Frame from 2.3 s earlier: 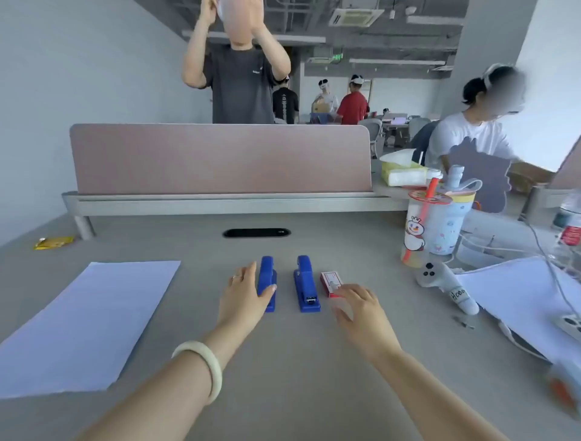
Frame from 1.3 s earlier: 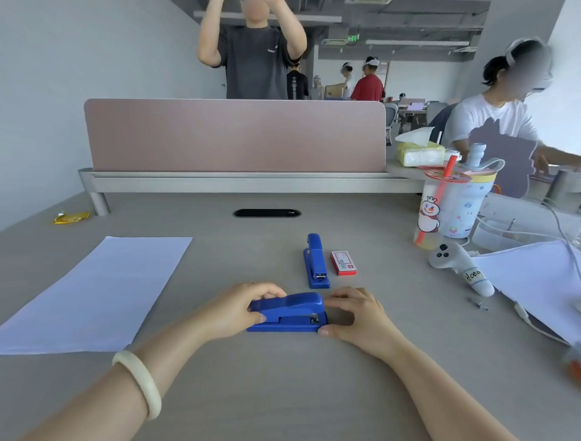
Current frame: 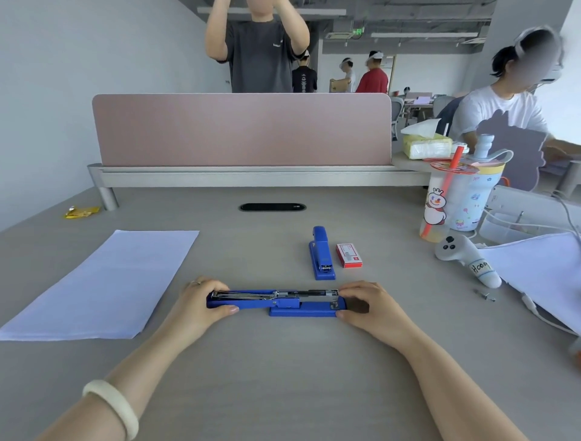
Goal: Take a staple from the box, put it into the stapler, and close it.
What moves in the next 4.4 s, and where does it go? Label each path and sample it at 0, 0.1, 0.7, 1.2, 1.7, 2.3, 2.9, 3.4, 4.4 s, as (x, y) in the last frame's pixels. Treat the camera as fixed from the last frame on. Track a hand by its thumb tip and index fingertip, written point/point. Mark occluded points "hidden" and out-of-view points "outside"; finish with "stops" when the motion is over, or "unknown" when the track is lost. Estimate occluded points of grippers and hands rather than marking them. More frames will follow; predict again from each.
blue stapler: (286, 304) (286, 304) (295, 307) (298, 308) (298, 306) (289, 306) stops
red and white staple box: (349, 255) (349, 255) (349, 255) (349, 255) (348, 253) (318, 236) (297, 252) (303, 253) (310, 255)
left hand: (236, 307)/(232, 297) (241, 306)/(235, 282) (293, 304)/(286, 292) (292, 303)/(287, 290) (295, 306)/(292, 289) (283, 252)/(284, 244) (286, 248)/(287, 242) (283, 249)/(283, 237) (288, 259)/(286, 260)
right hand: (338, 312)/(331, 298) (338, 312)/(331, 287) (322, 313)/(318, 297) (329, 305)/(325, 294) (341, 259)/(365, 246) (324, 250)/(330, 229) (311, 258)/(313, 250) (322, 254)/(317, 252) (325, 253)/(328, 246)

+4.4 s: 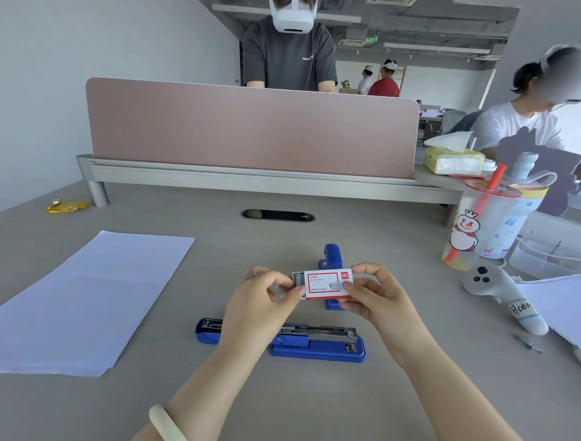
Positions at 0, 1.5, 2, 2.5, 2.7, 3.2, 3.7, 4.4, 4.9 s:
red and white staple box: (325, 284) (320, 292) (380, 291) (383, 304) (381, 304) (392, 306) stops
strip of staples: hidden (289, 278) (292, 271) (331, 311) (331, 311) (327, 301) (324, 292) (329, 304) (334, 317)
left hand: (297, 286)/(295, 286) (285, 276)/(288, 280) (284, 273)/(283, 277) (288, 286)/(289, 291) (294, 295)/(293, 298) (319, 303)/(305, 305) (314, 276)/(320, 263) (326, 279)/(327, 265) (325, 314)/(324, 315)
right hand: (343, 282)/(346, 273) (340, 286)/(334, 280) (395, 287)/(386, 280) (402, 296)/(394, 291) (404, 298)/(395, 298) (365, 291)/(357, 294) (341, 294)/(340, 282) (335, 299)/(331, 296) (353, 326)/(349, 311)

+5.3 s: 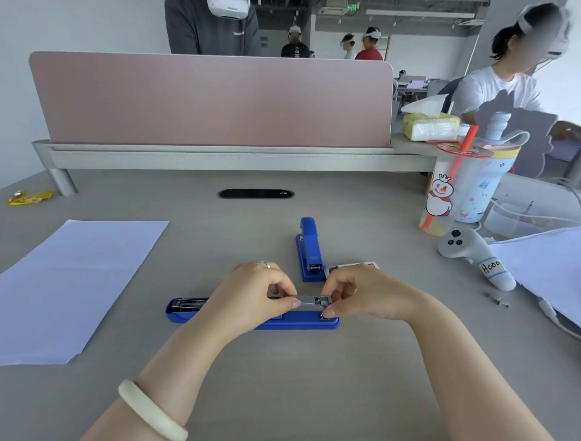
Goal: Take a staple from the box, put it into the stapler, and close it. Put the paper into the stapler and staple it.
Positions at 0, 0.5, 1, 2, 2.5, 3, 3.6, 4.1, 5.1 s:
blue stapler: (281, 319) (281, 320) (286, 316) (265, 312) (280, 301) (270, 302) (243, 308) stops
white paper sheet: (69, 286) (69, 286) (69, 286) (69, 286) (69, 286) (69, 286) (69, 286) (85, 274) (315, 215)
left hand: (303, 298)/(297, 295) (297, 313)/(296, 291) (282, 320)/(279, 299) (188, 326)/(192, 311) (296, 279)/(304, 253) (281, 296)/(297, 278) (141, 310)/(120, 297) (80, 308)/(99, 294) (241, 238)/(262, 244)
right hand: (320, 315)/(321, 304) (320, 314)/(311, 292) (299, 325)/(282, 302) (329, 330)/(329, 306) (316, 324)/(316, 303) (296, 322)/(294, 301) (293, 314)/(291, 299) (291, 313)/(290, 299) (352, 261)/(348, 255)

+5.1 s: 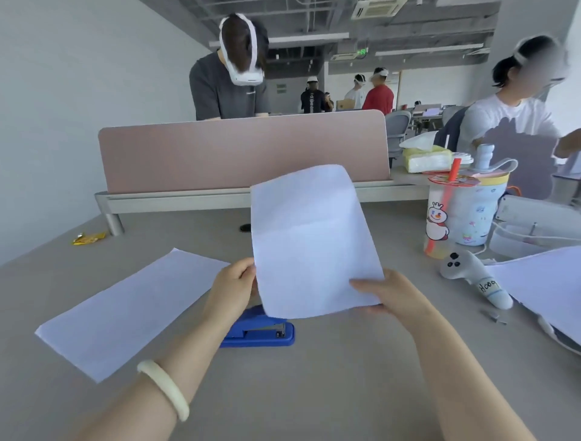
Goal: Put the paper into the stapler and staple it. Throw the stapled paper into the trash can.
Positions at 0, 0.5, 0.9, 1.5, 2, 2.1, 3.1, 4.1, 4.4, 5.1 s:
blue stapler: (259, 330) (245, 327) (225, 338) (238, 344) (239, 352) (239, 351) (237, 284) (247, 264) stops
white paper sheet: (313, 244) (296, 273) (276, 280) (278, 280) (278, 280) (279, 279) (311, 242) (295, 240) (266, 260) (228, 312)
left hand: (253, 265)/(271, 269) (238, 293)/(223, 321) (219, 304)/(201, 327) (259, 285)/(251, 261) (263, 286)/(258, 259) (261, 286)/(257, 259) (230, 294)/(227, 266) (255, 293)/(271, 289) (265, 288)/(257, 302) (281, 302)/(273, 310)
right hand: (349, 283)/(347, 278) (336, 299)/(331, 290) (321, 306)/(317, 292) (322, 307)/(316, 299) (321, 306)/(315, 297) (322, 306)/(314, 298) (351, 286)/(344, 280) (338, 286)/(335, 285) (316, 275)/(331, 241) (293, 279)/(301, 301)

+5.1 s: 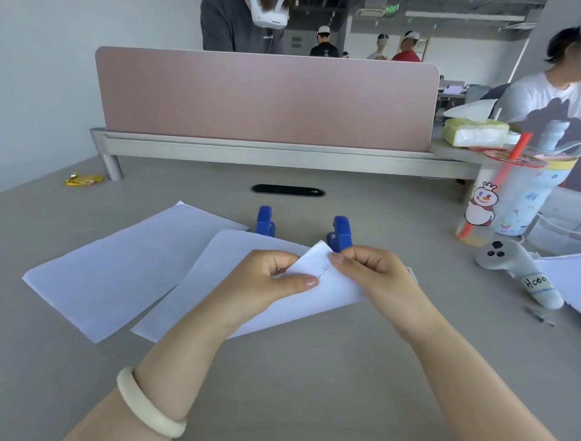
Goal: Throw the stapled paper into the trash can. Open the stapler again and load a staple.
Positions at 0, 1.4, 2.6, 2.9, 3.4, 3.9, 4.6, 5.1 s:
blue stapler: (340, 233) (340, 233) (340, 233) (340, 233) (340, 233) (340, 233) (329, 243) (313, 300)
red and white staple box: (408, 275) (408, 275) (408, 275) (408, 275) (408, 275) (408, 275) (386, 269) (398, 272)
white paper sheet: (259, 284) hidden outside outside hidden hidden hidden hidden

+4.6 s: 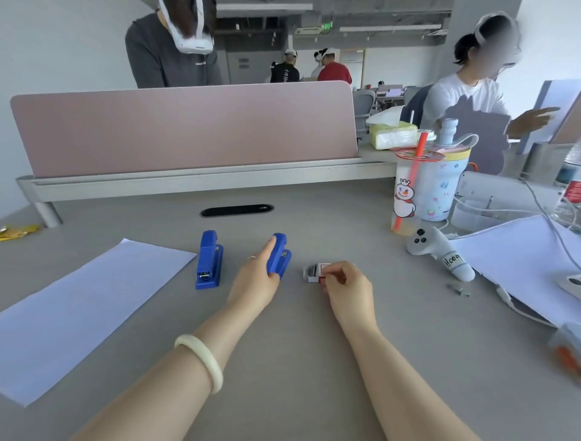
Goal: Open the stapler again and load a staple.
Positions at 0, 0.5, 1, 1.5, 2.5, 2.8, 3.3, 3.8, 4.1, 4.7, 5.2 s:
blue stapler: (279, 256) (263, 315) (234, 325) (233, 326) (238, 326) stops
red and white staple box: (320, 273) (329, 274) (329, 274) (329, 274) (322, 276) (316, 277) (309, 275) (308, 278) (307, 280) (302, 283) (302, 283)
strip of staples: hidden hidden hidden hidden hidden hidden hidden hidden (288, 272) (287, 259) (290, 261)
left hand: (270, 269)/(274, 234) (266, 313)/(269, 295) (178, 290)/(171, 270) (171, 342)/(181, 324) (289, 259)/(295, 261) (294, 257)/(300, 259) (295, 267)/(292, 269) (291, 273)/(286, 275) (287, 269)/(282, 268) (285, 256)/(287, 257) (283, 248)/(278, 247)
right hand: (334, 277)/(321, 274) (278, 337)/(272, 309) (279, 333)/(276, 318) (288, 331)/(284, 316) (318, 278)/(323, 255) (311, 283)/(313, 260) (304, 283)/(305, 257) (303, 284)/(305, 258) (302, 285)/(303, 260) (293, 265)/(288, 268) (292, 270)/(291, 270)

